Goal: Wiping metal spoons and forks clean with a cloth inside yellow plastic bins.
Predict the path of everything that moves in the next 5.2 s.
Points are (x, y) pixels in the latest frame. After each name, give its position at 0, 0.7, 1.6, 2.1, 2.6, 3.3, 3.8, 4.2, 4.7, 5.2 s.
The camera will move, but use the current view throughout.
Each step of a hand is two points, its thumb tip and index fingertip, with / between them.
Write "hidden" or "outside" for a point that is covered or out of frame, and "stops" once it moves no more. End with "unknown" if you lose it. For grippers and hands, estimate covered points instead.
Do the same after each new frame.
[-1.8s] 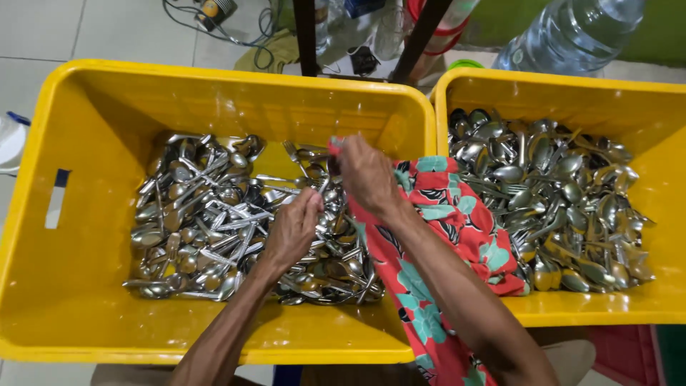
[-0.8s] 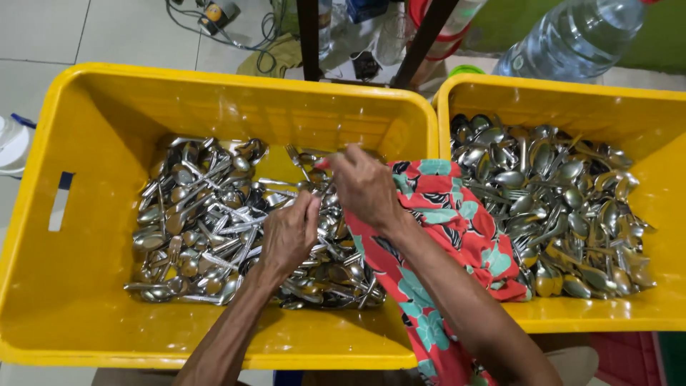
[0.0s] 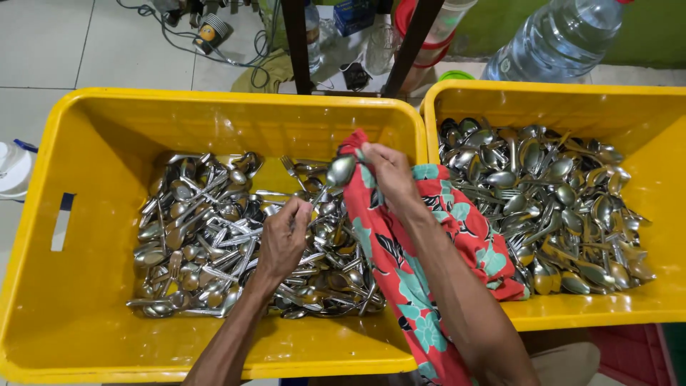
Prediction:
metal spoon: (326, 189) (313, 205) (286, 186) (305, 180) (285, 174) (331, 121) (256, 160) (319, 182) (322, 182) (331, 169)
left hand: (303, 208)/(312, 222) (298, 179)/(327, 182) (296, 177)/(294, 199) (295, 157)/(296, 186) (260, 136)/(274, 158) (318, 206)/(331, 204) (259, 172)/(272, 164) (308, 198)/(322, 201) (311, 205)/(322, 200) (316, 204)/(320, 189)
right hand: (363, 150)/(353, 151) (321, 202)/(320, 197) (344, 177)/(340, 165) (320, 188)/(321, 206) (324, 194)/(324, 210) (354, 149)/(332, 151) (319, 183)/(319, 172) (321, 186)/(322, 184) (314, 186)/(310, 181) (349, 151)/(341, 160)

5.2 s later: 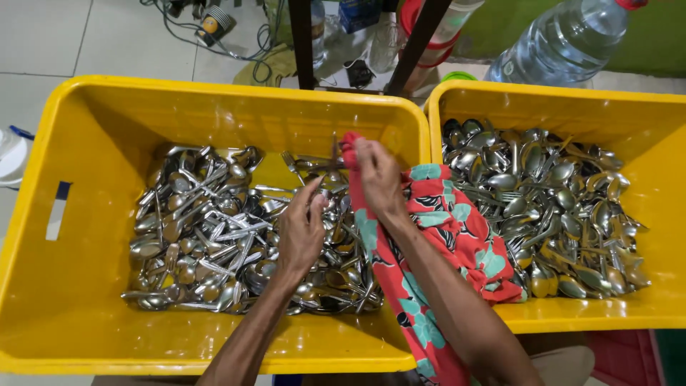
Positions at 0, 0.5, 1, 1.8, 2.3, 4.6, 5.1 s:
red floral cloth: (431, 249) (426, 251) (416, 254) (428, 252) (449, 247) (536, 310) (453, 252)
metal spoon: (334, 163) (302, 192) (299, 190) hidden hidden hidden hidden
left hand: (318, 197)/(322, 183) (287, 164)/(316, 159) (285, 168)/(308, 165) (349, 97)/(330, 55) (357, 216)/(352, 185) outside/(531, 374) (268, 226)/(262, 223)
right hand: (354, 144)/(345, 154) (317, 187)/(316, 208) (318, 191)/(314, 200) (324, 198)/(317, 195) (357, 149)/(350, 153) (604, 135)/(592, 193) (390, 192)/(380, 184)

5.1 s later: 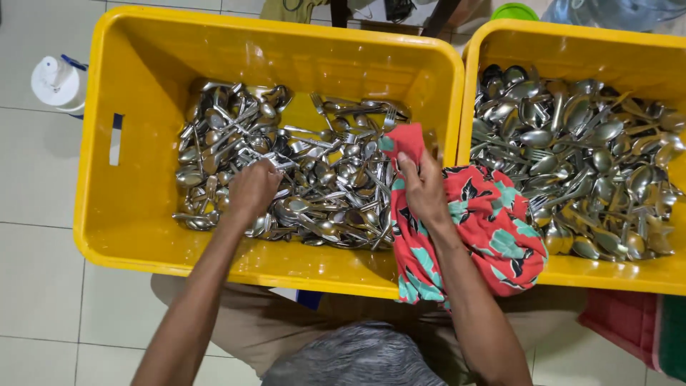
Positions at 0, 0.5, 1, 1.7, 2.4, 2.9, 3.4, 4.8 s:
red floral cloth: (463, 225) (463, 225) (463, 228) (457, 233) (455, 225) (453, 209) (449, 210) (446, 214)
metal spoon: hidden hidden hidden (348, 183) (351, 145) (340, 122) (350, 130) (341, 127)
left hand: (283, 184)/(277, 180) (269, 176)/(264, 169) (255, 215)/(247, 213) (343, 192)/(351, 200) (345, 153)/(352, 164) (330, 140)/(337, 150) (338, 141)/(346, 156) (351, 151)/(354, 158)
right hand: (404, 159)/(395, 149) (396, 164)/(398, 148) (388, 162)/(384, 160) (364, 156)/(364, 151) (372, 118)/(373, 117) (383, 94)/(388, 81) (370, 105)/(361, 94) (349, 133)/(347, 119)

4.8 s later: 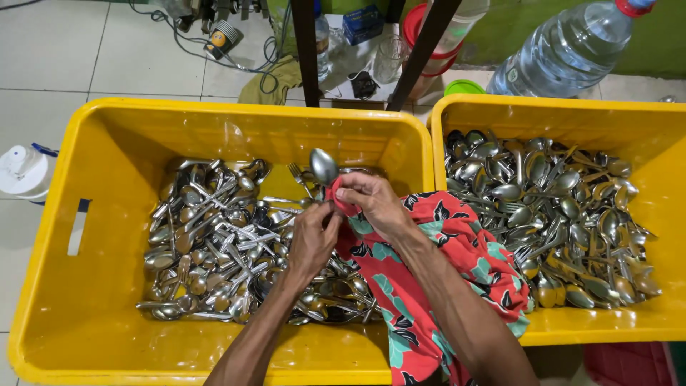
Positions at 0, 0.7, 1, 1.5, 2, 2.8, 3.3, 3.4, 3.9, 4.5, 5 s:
red floral cloth: (439, 270) (426, 273) (431, 274) (440, 277) (436, 278) (447, 271) (437, 286) (432, 285) (434, 275) (435, 276) (445, 274)
metal spoon: (326, 189) (331, 188) (327, 191) (369, 187) (390, 183) (350, 220) (360, 227) (378, 198) (345, 187) (279, 196) (319, 190)
left hand: (337, 211)/(341, 218) (325, 201)/(337, 200) (326, 202)/(337, 199) (355, 220)/(374, 225) (372, 218)/(376, 240) (328, 218)/(333, 219) (354, 207)/(356, 207) (361, 215)/(362, 212) (354, 216)/(357, 206) (265, 185)/(284, 182) (317, 203)/(329, 194)
right hand: (335, 196)/(332, 182) (342, 199)/(339, 184) (344, 192)/(338, 186) (363, 165)/(366, 173) (396, 143)/(398, 152) (345, 276)/(333, 267) (363, 196)/(368, 212) (381, 163)/(386, 183) (346, 155)/(343, 176) (333, 223)/(340, 228) (335, 193)/(337, 191)

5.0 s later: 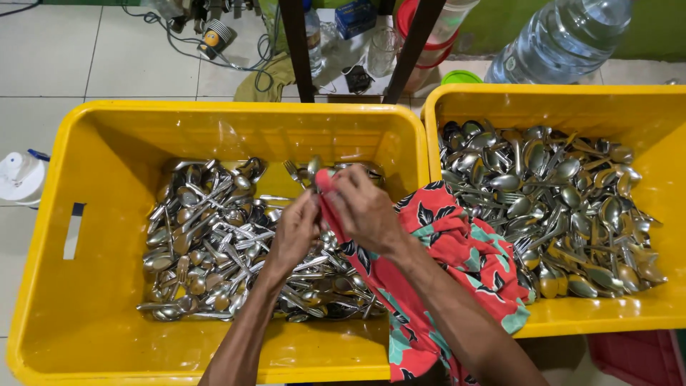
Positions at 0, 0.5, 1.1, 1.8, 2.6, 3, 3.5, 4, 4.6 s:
red floral cloth: (442, 268) (439, 268) (418, 263) (404, 270) (418, 264) (441, 230) (413, 247) (429, 247) (436, 247)
metal spoon: (316, 188) (335, 185) (442, 204) (611, 234) stops
left hand: (314, 201)/(326, 191) (316, 214)/(323, 201) (314, 173)/(307, 169) (302, 230)/(316, 208) (357, 218)/(365, 194) (464, 310)/(456, 274) (273, 231)/(275, 229) (201, 199)/(206, 194) (201, 196)/(205, 195)
right hand: (331, 190)/(333, 188) (340, 183)/(345, 177) (333, 181)/(332, 167) (392, 187)/(349, 170) (380, 216)/(365, 174) (414, 157)/(418, 159) (382, 146)/(366, 158) (387, 158)/(375, 175) (391, 157)/(376, 168)

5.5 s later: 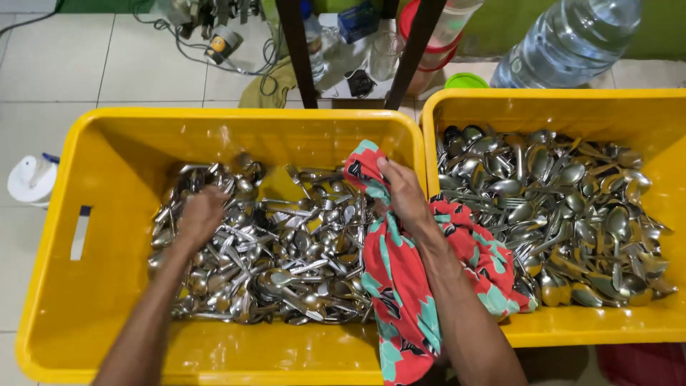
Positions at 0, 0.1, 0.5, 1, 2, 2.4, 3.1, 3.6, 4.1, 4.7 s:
red floral cloth: (429, 263) (424, 259) (422, 260) (427, 263) (439, 276) (443, 273) (434, 273) (439, 273) (436, 268) (422, 273)
metal spoon: (232, 180) (258, 190) (265, 198) (278, 178) (333, 191) (330, 202) (325, 193) (327, 194) (336, 202) (321, 189)
left hand: (220, 205)/(224, 202) (248, 217)/(255, 210) (264, 220)/(272, 220) (271, 200)/(269, 200) (317, 216)/(326, 227) (317, 220)/(326, 232) (304, 214)/(320, 223) (314, 218)/(323, 228) (315, 218)/(319, 229) (315, 211)/(325, 223)
right hand: (375, 162)/(365, 183) (373, 159)/(362, 179) (378, 160)/(364, 173) (361, 178)/(359, 181) (342, 185)/(338, 181) (355, 180)/(348, 178) (369, 161)/(359, 155) (343, 184)/(333, 183) (364, 170)/(357, 165) (342, 191)/(339, 192)

